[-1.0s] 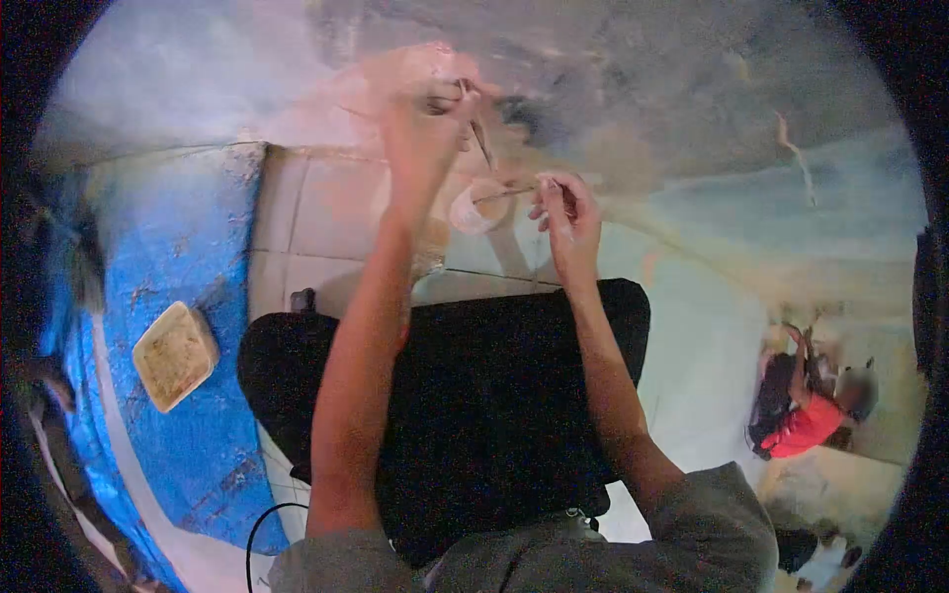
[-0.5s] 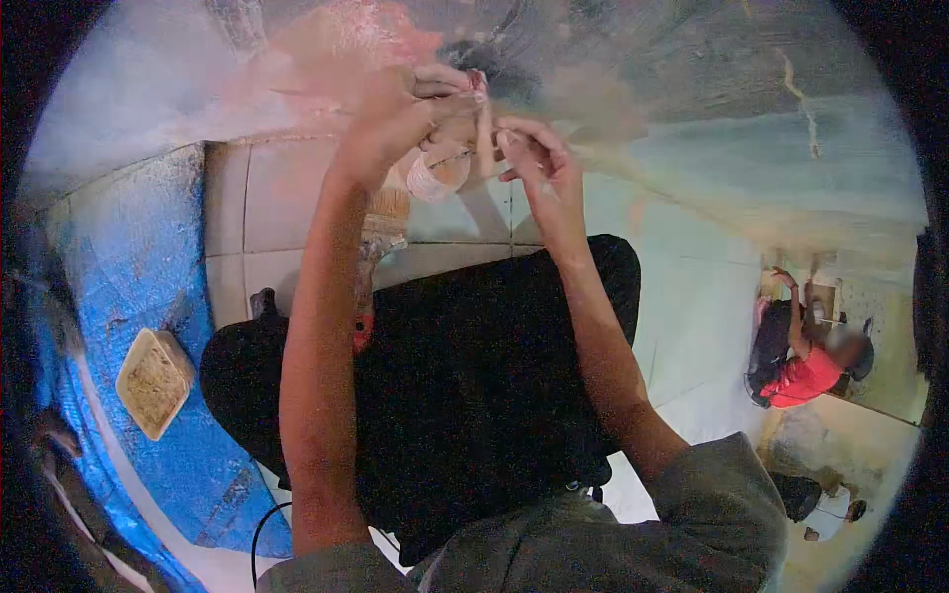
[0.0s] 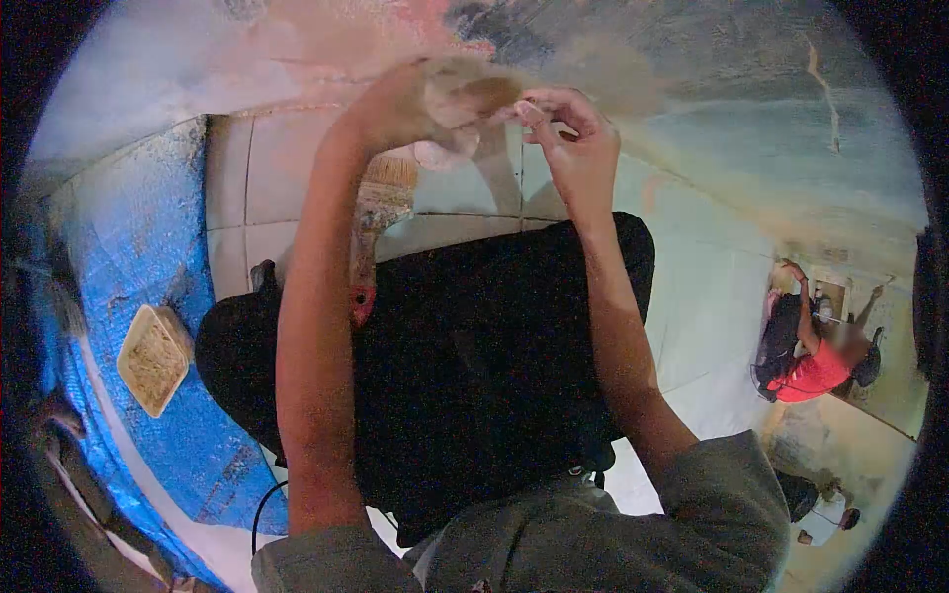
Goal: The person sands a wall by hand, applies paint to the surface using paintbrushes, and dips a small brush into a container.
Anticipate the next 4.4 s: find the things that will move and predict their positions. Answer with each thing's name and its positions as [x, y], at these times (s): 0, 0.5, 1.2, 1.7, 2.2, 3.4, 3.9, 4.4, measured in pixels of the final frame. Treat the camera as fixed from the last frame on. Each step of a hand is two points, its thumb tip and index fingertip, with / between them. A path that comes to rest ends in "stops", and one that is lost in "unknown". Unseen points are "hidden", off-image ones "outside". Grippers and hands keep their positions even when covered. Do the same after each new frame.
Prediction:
small clear plastic paint cup: [457, 93] [466, 117] [474, 119] [480, 125] [492, 130] stops
thin dark-handled paintbrush: [546, 126] [501, 128] [514, 133] [529, 130] [533, 127] [525, 133] [521, 131] [519, 125]
small paint-covered brush: [488, 98] hidden hidden hidden hidden [493, 160] [479, 151] hidden
left hand: [466, 129]/[477, 83] [469, 155]/[486, 110] [471, 141]/[486, 81] [472, 148]/[491, 105] [484, 149]/[516, 105] [498, 143]/[525, 94] [495, 154]/[518, 86] [498, 142]/[524, 90]
right hand: [523, 106]/[526, 98] [497, 136]/[504, 121] [513, 142]/[525, 143] [531, 141]/[546, 137] [528, 134]/[536, 134] [523, 140]/[536, 141] [512, 133]/[517, 144] [519, 134]/[527, 136]

